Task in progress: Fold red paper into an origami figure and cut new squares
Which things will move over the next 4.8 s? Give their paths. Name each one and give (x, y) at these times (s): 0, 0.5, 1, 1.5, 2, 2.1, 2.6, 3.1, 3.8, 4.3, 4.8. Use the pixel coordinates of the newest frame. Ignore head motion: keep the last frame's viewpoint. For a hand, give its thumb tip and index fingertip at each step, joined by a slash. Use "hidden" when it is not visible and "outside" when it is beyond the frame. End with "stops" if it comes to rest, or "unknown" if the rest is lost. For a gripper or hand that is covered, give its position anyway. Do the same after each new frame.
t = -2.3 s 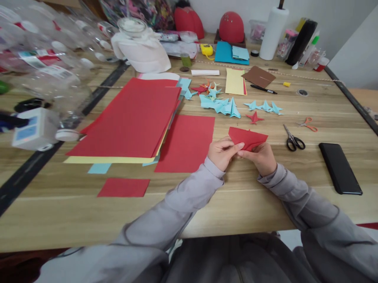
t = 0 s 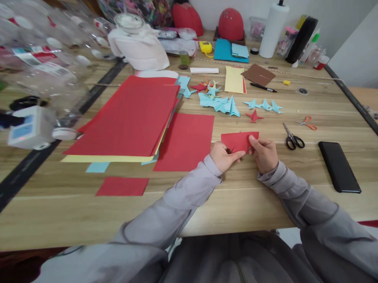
folded red origami paper: (240, 142) (239, 141) (246, 134) (242, 137) (244, 140) (244, 140) (243, 146) (238, 157) stops
left hand: (249, 152)/(242, 157) (239, 134)/(238, 155) (237, 141)/(233, 134) (233, 135)/(232, 136) (239, 140)/(233, 137) (238, 139)/(233, 137) (238, 137)/(235, 140) (241, 141)/(236, 147) (238, 146)/(234, 142) (239, 144)/(237, 140) (243, 144)/(240, 141)
right hand: (249, 136)/(250, 150) (243, 143)/(246, 149) (250, 136)/(250, 140) (256, 132)/(251, 140) (244, 143)/(243, 138) (244, 143)/(243, 139) (241, 147)/(241, 146) (238, 150)/(242, 156) (244, 145)/(248, 136) (242, 147)/(244, 139) (242, 147)/(244, 146)

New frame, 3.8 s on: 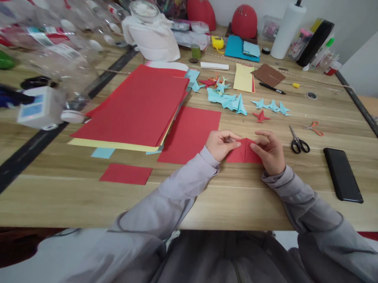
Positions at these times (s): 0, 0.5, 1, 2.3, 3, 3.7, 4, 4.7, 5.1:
folded red origami paper: (244, 153) (244, 152) (245, 155) (243, 162) (246, 156) (245, 149) (247, 145) stops
left hand: (244, 144)/(240, 140) (245, 143)/(243, 139) (249, 143)/(246, 140) (249, 147)/(245, 149) (246, 142)/(243, 145) (247, 143)/(239, 139) (254, 154)/(245, 144) (252, 156)/(247, 133) (252, 157)/(247, 135)
right hand: (250, 144)/(255, 135) (248, 146)/(250, 138) (248, 146)/(250, 145) (243, 152)/(250, 154) (249, 144)/(252, 146) (245, 147)/(246, 144) (248, 144)/(250, 143) (256, 137)/(252, 142) (256, 137)/(254, 148)

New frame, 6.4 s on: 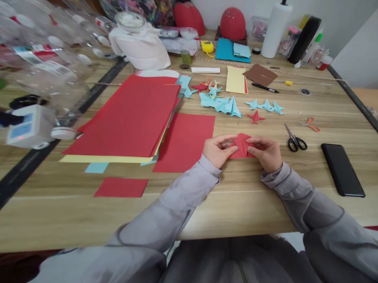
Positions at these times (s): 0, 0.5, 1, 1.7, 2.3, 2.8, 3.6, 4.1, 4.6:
folded red origami paper: (241, 147) (242, 149) (242, 151) stops
left hand: (241, 148)/(239, 137) (239, 147)/(238, 142) (240, 147)/(239, 143) (242, 144)/(239, 145) (240, 141)/(235, 139) (242, 142)/(237, 140) (244, 147)/(236, 142) (244, 146)/(236, 140) (241, 138)/(238, 138)
right hand: (245, 148)/(247, 142) (244, 149)/(247, 144) (242, 149)/(245, 145) (244, 144)/(247, 146) (245, 143)/(250, 146) (244, 143)/(250, 148) (243, 146)/(250, 143) (245, 141)/(247, 146) (242, 146)/(247, 150)

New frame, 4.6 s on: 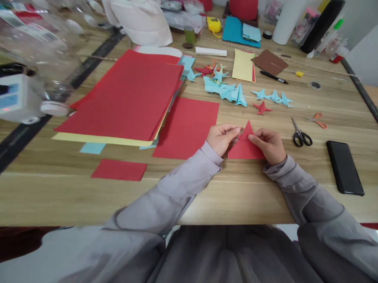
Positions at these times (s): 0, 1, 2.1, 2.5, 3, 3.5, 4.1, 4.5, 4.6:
folded red origami paper: (247, 145) (246, 149) (242, 158) (245, 150) (247, 153) (248, 155) (251, 151) stops
left hand: (247, 128)/(243, 128) (253, 146)/(248, 137) (248, 128)/(236, 143) (254, 146)/(246, 138) (253, 148)/(247, 139) (248, 149)/(250, 138) (251, 153)/(248, 140) (251, 151)/(251, 139) (251, 149)/(252, 136)
right hand: (247, 136)/(251, 141) (249, 142)/(250, 147) (243, 149)/(247, 153) (248, 140)/(250, 147) (248, 145)/(253, 150) (254, 143)/(255, 151) (254, 141)/(257, 148) (256, 138)/(256, 147) (255, 138)/(258, 147)

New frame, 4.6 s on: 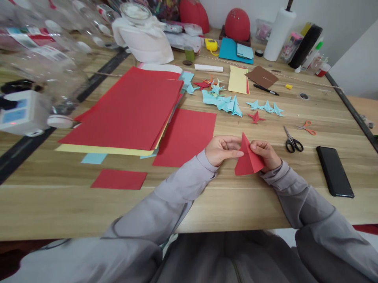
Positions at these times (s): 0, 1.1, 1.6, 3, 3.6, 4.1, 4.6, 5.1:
folded red origami paper: (248, 158) (248, 151) (245, 154) (255, 146) (253, 147) (254, 149) (253, 152) (252, 148)
left hand: (245, 156)/(247, 143) (246, 144)/(242, 147) (242, 139)/(236, 148) (246, 147)/(243, 145) (246, 144)/(243, 146) (251, 151)/(243, 150) (248, 149)/(243, 150) (247, 144)/(242, 147)
right hand: (249, 146)/(253, 154) (240, 152)/(243, 149) (239, 153)/(243, 153) (244, 149)/(245, 146) (243, 149)/(246, 152) (243, 149)/(244, 148) (246, 146)/(247, 152) (242, 150)/(245, 153)

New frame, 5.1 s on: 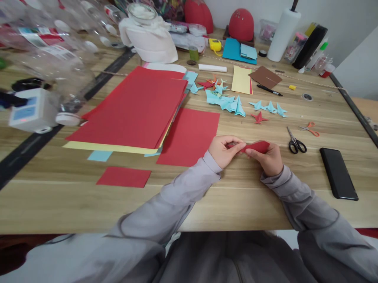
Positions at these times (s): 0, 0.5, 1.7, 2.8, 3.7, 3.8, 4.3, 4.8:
folded red origami paper: (255, 148) (252, 146) (255, 146) (251, 138) (255, 145) stops
left hand: (251, 145)/(245, 147) (251, 149)/(243, 145) (248, 139)/(248, 140) (247, 148)/(245, 138) (251, 150)/(246, 146) stops
right hand: (245, 150)/(248, 153) (245, 150)/(246, 153) (266, 134)/(254, 150) (256, 138)/(253, 141) (245, 149)/(248, 151) (246, 148)/(249, 152) (247, 150)/(249, 146) (246, 150)/(248, 146)

